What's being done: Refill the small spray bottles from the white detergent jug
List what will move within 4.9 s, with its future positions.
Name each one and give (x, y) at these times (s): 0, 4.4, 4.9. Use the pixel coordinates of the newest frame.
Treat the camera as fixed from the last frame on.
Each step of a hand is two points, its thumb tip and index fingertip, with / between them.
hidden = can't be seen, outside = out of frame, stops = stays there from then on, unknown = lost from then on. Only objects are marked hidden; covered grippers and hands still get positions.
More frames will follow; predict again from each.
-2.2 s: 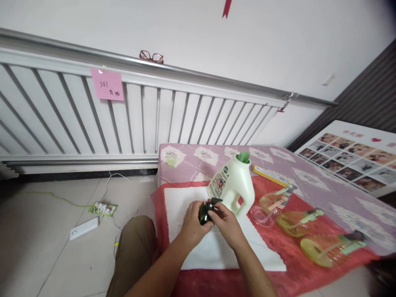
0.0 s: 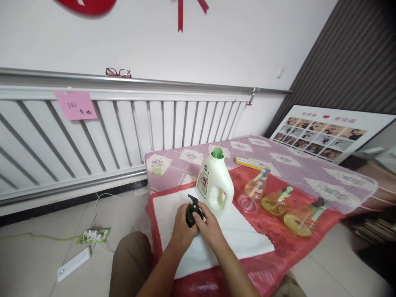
dark green round bottle: (192, 216) (275, 226) (275, 226)
black pump head: (194, 203) (287, 211) (287, 211)

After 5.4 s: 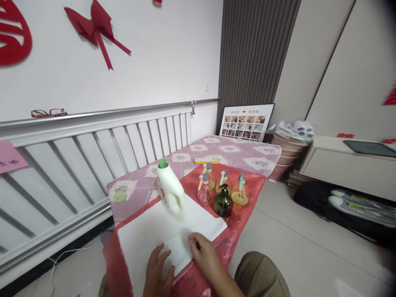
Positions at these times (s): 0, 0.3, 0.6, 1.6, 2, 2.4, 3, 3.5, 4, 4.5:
white cloth: (168, 237) (168, 237) (166, 239) (162, 241) (160, 240) (162, 238) stops
left hand: (166, 265)/(168, 253) (152, 250)/(155, 241) (144, 256)/(146, 249) (136, 262)/(138, 254) (142, 268)/(146, 259) unknown
right hand: (192, 240)/(188, 239) (209, 221)/(210, 216) unknown

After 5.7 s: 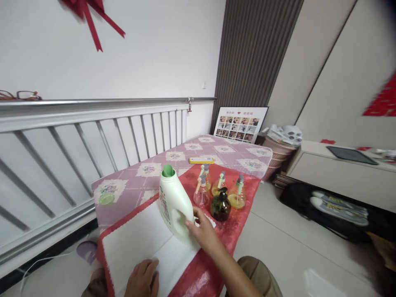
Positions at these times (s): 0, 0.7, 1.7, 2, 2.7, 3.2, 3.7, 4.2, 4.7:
dark green round bottle: (220, 208) (219, 209) (150, 268) (152, 265) (153, 265) (157, 260) (154, 261) (159, 260) (158, 260)
black pump head: (223, 192) (224, 195) (153, 249) (155, 247) (158, 236) (138, 198) (113, 230) (117, 235) (117, 235)
left hand: (154, 270)/(157, 261) (154, 272)/(157, 262) (159, 279)/(143, 249) (158, 279)/(143, 249) (159, 282)/(143, 249) (160, 285)/(145, 247) (159, 286)/(146, 243) (162, 290)/(147, 244) (158, 286)/(144, 247)
right hand: (188, 221)/(190, 211) (219, 199)/(221, 197) (147, 262)/(149, 244) (149, 256)/(157, 233) (152, 247)/(155, 230) (132, 210)/(129, 197) (113, 236)/(112, 229) (125, 219)/(119, 213) (183, 209)/(185, 209)

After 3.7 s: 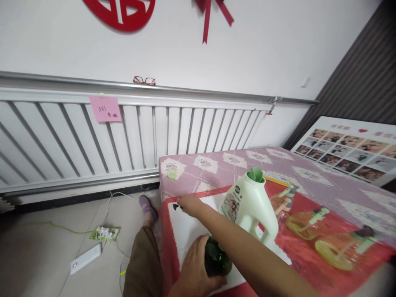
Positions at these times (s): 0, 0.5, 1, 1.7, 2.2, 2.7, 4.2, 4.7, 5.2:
dark green round bottle: (217, 257) (218, 259) (216, 258) (215, 257) (214, 256) (208, 250) (242, 179) (245, 178) (247, 178)
white detergent jug: (250, 208) (250, 208) (248, 216) (291, 240) (285, 242) (280, 245) (241, 228) (243, 231) (244, 231)
left hand: (221, 284)/(211, 235) (219, 288)/(207, 235) (214, 282)/(204, 237) (213, 279)/(203, 236) (214, 277)/(203, 235) (211, 269)/(196, 230) (227, 186)/(239, 163) (225, 184)/(245, 163) (226, 181)/(247, 164)
right hand: (179, 210)/(178, 204) (203, 204)/(197, 196) (269, 229)/(264, 229) (320, 241)/(328, 254) unknown

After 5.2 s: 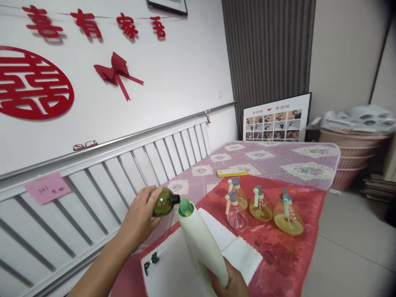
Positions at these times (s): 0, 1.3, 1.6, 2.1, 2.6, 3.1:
left hand: (157, 211)/(164, 188) (154, 208)/(165, 187) (154, 207)/(165, 188) (155, 206)/(165, 187) stops

